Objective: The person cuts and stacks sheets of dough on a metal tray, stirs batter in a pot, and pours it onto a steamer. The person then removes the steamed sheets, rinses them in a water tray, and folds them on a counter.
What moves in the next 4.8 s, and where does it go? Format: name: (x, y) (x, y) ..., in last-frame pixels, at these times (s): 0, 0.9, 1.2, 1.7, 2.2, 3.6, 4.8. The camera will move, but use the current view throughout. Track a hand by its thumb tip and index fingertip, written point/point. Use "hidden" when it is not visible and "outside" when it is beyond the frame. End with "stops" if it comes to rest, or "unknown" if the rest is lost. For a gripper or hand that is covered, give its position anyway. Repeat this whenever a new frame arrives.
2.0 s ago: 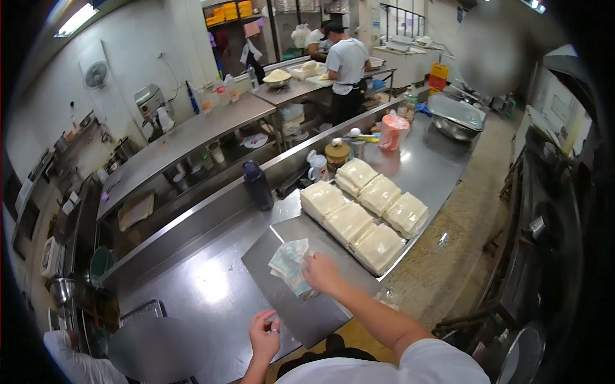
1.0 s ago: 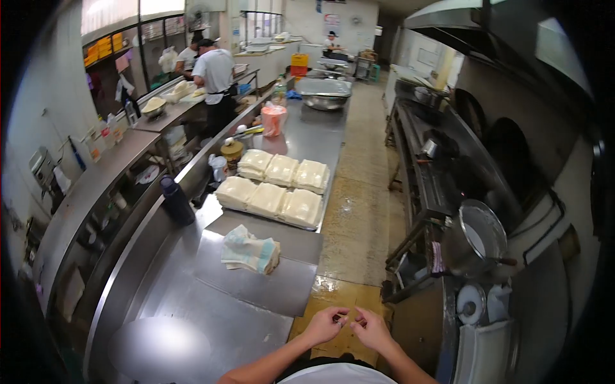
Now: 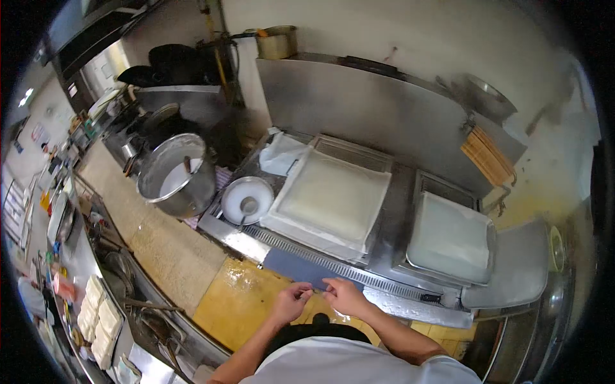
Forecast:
white steaming cloth: (329, 200) (329, 200) (334, 203) (335, 204) (327, 187) hidden outside
steamed rice sheet: (332, 198) (332, 198) (334, 200) (336, 202) (327, 188) hidden outside
left hand: (310, 292)/(310, 286) (328, 174)/(330, 173) (304, 144)/(303, 143) (308, 146)/(308, 144) (269, 146)/(270, 143) unknown
right hand: (324, 295)/(324, 281) (403, 200)/(405, 205) (391, 175)/(392, 177) (393, 176)/(395, 176) (404, 169)/(407, 168) unknown

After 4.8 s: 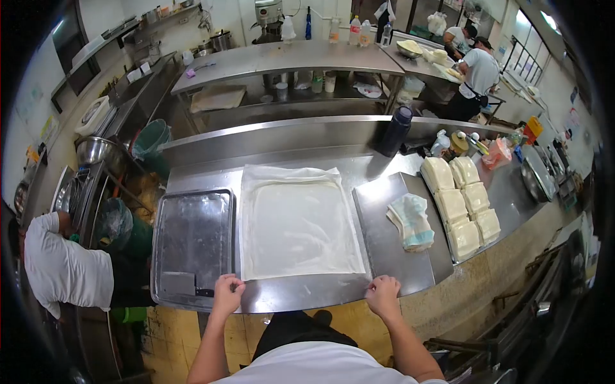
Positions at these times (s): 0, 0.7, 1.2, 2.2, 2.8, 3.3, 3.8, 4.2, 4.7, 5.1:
white steaming cloth: (300, 224) (297, 223) (295, 217) (295, 230) (291, 232) (301, 255) (313, 266) (313, 266) (313, 266) hidden
steamed rice sheet: (299, 228) (296, 212) (296, 212) (296, 212) (296, 212) (296, 212) (296, 212) (296, 212) hidden hidden
left hand: (243, 287)/(241, 285) (279, 187)/(272, 175) (249, 186)/(245, 175) (245, 218)/(246, 210) (243, 218)/(245, 214) (270, 292)/(265, 277) (330, 324)/(335, 313) (316, 366)/(326, 362) outside outside
right hand: (371, 289)/(372, 288) (314, 183)/(323, 174) (337, 180)/(345, 169) (337, 204)/(336, 194) (335, 215)/(333, 209) (344, 296)/(345, 282) (364, 329)/(374, 319) (328, 379)/(341, 375) outside outside

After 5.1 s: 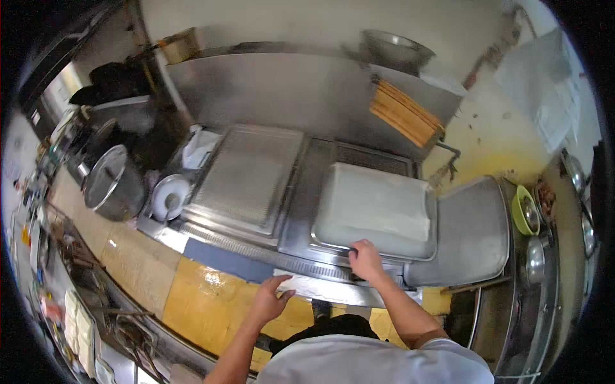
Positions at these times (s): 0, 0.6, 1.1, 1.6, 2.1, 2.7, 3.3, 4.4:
white steaming cloth: (377, 206) (379, 208) (382, 213) (375, 222) (389, 205) (346, 141) (172, 142) (219, 221)
left hand: (293, 293)/(290, 282) (345, 220)/(348, 215) (350, 217)/(352, 217) (352, 195)/(348, 193) (335, 163)/(335, 167) (209, 76)/(217, 79) (98, 113)/(99, 102) (179, 187)/(182, 184)
right hand: (352, 252)/(352, 247) (413, 233)/(413, 223) (419, 230)/(417, 227) (413, 202)/(413, 201) (462, 183)/(460, 183) (497, 106)/(492, 103) (246, 69)/(254, 71) (266, 209)/(269, 209)

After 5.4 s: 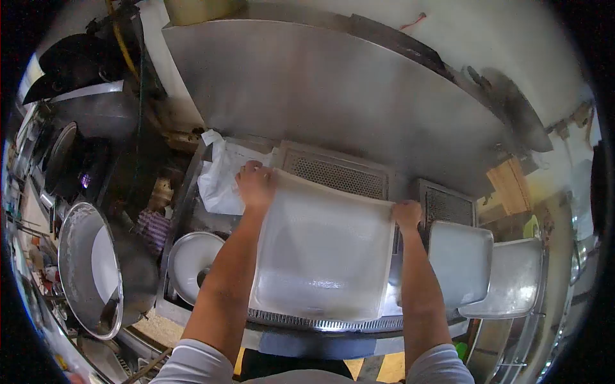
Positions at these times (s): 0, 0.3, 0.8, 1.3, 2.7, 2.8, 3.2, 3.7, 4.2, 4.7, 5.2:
left hand: (274, 172)/(269, 172) (274, 169)/(269, 164) (269, 177)/(272, 165) (269, 182)/(274, 168) (305, 332)/(302, 324) (306, 338)/(303, 331) (292, 340)/(290, 333) (267, 340)/(265, 334) (261, 348)/(258, 343) (322, 361)/(319, 353) (243, 377)/(238, 368)
right hand: (395, 206)/(399, 209) (395, 199)/(399, 200) (333, 202)/(340, 190) (273, 205)/(273, 197) (389, 210)/(399, 205) (387, 204)/(398, 197) (377, 286)/(396, 261) (295, 284)/(296, 280) (341, 305)/(343, 302) (357, 339)/(360, 336) (255, 370)/(250, 363)

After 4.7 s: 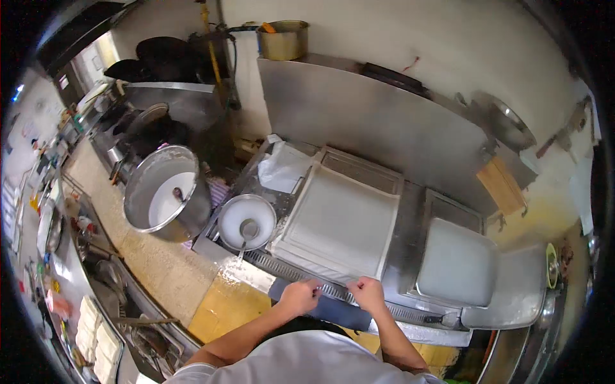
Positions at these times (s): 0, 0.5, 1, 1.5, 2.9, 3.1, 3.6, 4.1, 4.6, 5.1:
long ladle with wooden handle: (179, 195) (179, 195) (161, 211) (163, 196) (164, 213) (156, 198) (157, 213) (154, 206) (167, 203) (171, 202)
left hand: (319, 294)/(318, 289) (249, 287)/(248, 281) (139, 241)/(139, 236) (142, 233)/(142, 229) (146, 232)/(145, 227) (145, 232)/(144, 228) (145, 232)/(143, 227) (148, 231)/(146, 226) (150, 230)/(148, 222) (183, 205)/(174, 204)
right hand: (352, 287)/(356, 287) (263, 275)/(262, 268) (155, 207)/(164, 211) (174, 221)/(172, 205) (167, 217)/(174, 213) (171, 222)/(168, 205) (159, 209)/(163, 208) (165, 216)/(169, 224) (185, 234)/(186, 222) (206, 243)/(208, 226)

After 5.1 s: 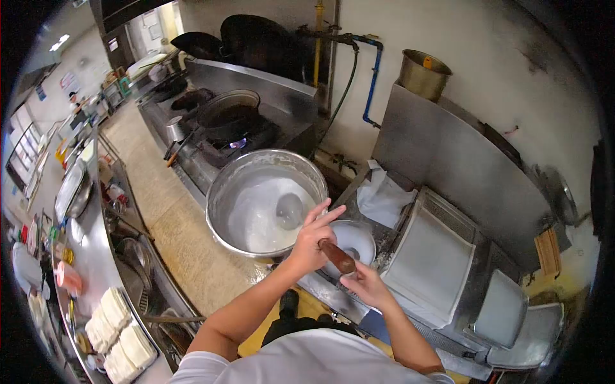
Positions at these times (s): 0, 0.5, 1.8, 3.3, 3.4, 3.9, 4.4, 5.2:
long ladle with wooden handle: (315, 235) (279, 185) (191, 218) (213, 239) stops
small metal measuring scoop: (352, 255) (348, 258) (274, 186) (394, 223) (416, 237) (452, 265) (441, 270) (450, 270)
left hand: (339, 244)/(331, 243) (292, 194)/(294, 192) (201, 213)/(197, 210) (337, 274)/(337, 267) (353, 283)/(353, 276) (391, 308)/(392, 303) (390, 300)/(391, 295) (381, 287)/(383, 283)
right hand: (343, 283)/(343, 263) (340, 268)/(347, 274) (280, 191)/(281, 192) (408, 238)/(412, 245) (428, 253)/(430, 259) (453, 277)/(454, 280) (442, 282)/(442, 286) (451, 285)/(451, 282)

